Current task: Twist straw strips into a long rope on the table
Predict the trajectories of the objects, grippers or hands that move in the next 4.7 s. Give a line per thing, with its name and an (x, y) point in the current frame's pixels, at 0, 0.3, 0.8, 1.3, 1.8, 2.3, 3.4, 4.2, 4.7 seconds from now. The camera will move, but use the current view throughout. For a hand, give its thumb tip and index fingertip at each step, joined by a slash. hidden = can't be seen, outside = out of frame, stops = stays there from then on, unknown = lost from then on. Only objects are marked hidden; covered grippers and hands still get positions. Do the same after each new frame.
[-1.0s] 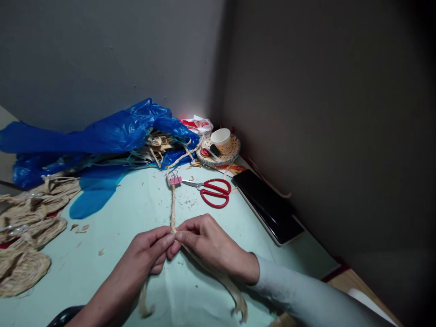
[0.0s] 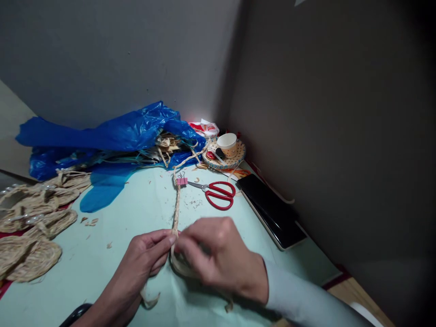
left hand: (183, 235)/(184, 243) (183, 241)/(184, 237) (179, 237)/(176, 240) (179, 257)/(185, 254) (178, 238)/(180, 241) (185, 240)/(182, 253) (183, 242)/(185, 245) (181, 248)/(179, 261) (178, 271)/(189, 258)
right hand: (182, 237)/(182, 244) (174, 236)/(172, 244) (173, 237)/(180, 248) (179, 237)/(180, 246) (175, 243)/(179, 246) (180, 241)/(185, 250) (178, 251)/(184, 254) (182, 241)/(189, 258) (182, 244)/(198, 259)

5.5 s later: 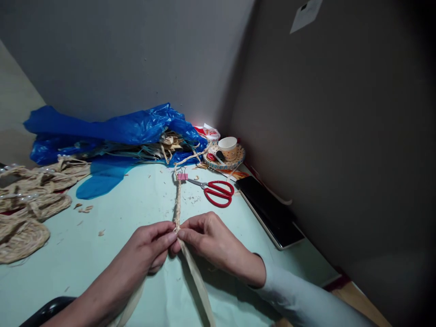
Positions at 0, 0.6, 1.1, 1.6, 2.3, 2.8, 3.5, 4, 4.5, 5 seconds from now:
left hand: (185, 231)/(181, 245) (182, 235)/(183, 243) (182, 236)/(182, 236) (184, 234)/(180, 228) (184, 245)/(180, 258) (186, 268)/(187, 267) (185, 234)/(174, 254) unknown
right hand: (179, 233)/(175, 251) (181, 253)/(180, 251) (188, 211)/(183, 222) (176, 231)/(176, 241) (180, 234)/(176, 244) (172, 239)/(176, 241) (183, 241)/(189, 253) (172, 257)/(177, 263) (176, 237)/(179, 254) (182, 239)/(185, 259)

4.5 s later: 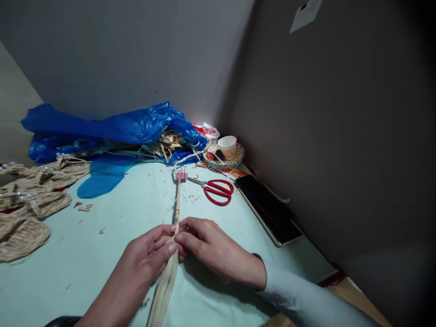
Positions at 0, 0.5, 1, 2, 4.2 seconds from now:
left hand: (185, 240)/(181, 233) (173, 242)/(167, 258) (169, 275)/(185, 258) (185, 235)/(177, 239) unknown
right hand: (177, 234)/(180, 251) (183, 236)/(186, 256) (179, 240)/(178, 257) (182, 244)/(181, 242) (174, 169)/(180, 176)

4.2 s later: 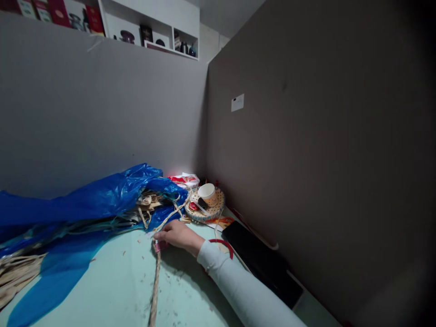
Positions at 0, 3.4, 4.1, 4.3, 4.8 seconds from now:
braided straw rope: hidden (150, 175) (156, 200) stops
right hand: (154, 238)/(161, 245) (152, 148)/(149, 135) (160, 235)/(161, 240) (160, 241)/(161, 241) (161, 246)/(161, 244)

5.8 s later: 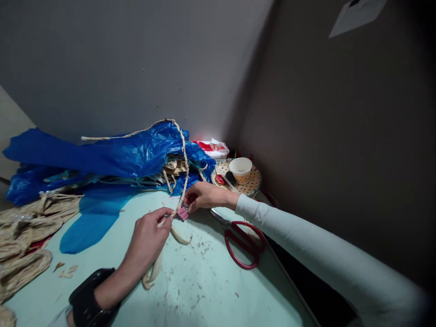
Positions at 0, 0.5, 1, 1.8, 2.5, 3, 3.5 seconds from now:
braided straw rope: (187, 167) (188, 169) (186, 169) (183, 168) (180, 173) stops
left hand: (173, 215)/(178, 215) (173, 216)/(179, 215) (172, 216)/(180, 213) (171, 224)/(179, 218) (191, 233)/(186, 246) (196, 240)/(189, 239) (188, 239)/(183, 245)
right hand: (190, 212)/(187, 208) (189, 212)/(186, 208) (190, 212)/(186, 208) (189, 215)/(187, 209) (195, 212)/(191, 203) (190, 238)/(187, 238) (190, 236)/(186, 240)

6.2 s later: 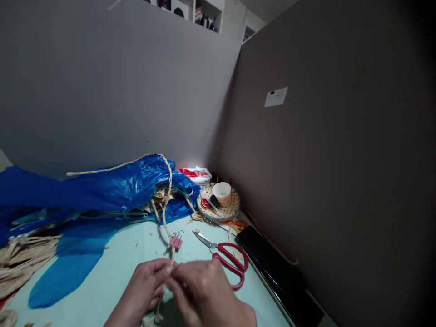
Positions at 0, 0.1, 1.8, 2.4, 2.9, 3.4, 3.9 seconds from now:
wide straw strip: hidden hidden hidden (184, 185) (207, 217) (181, 251) (177, 259)
right hand: (171, 286)/(171, 290) (188, 243)/(185, 249) (173, 191)/(173, 194) (199, 184)/(196, 183) (235, 223)/(241, 225) (205, 268)/(202, 271) (186, 273)/(193, 263)

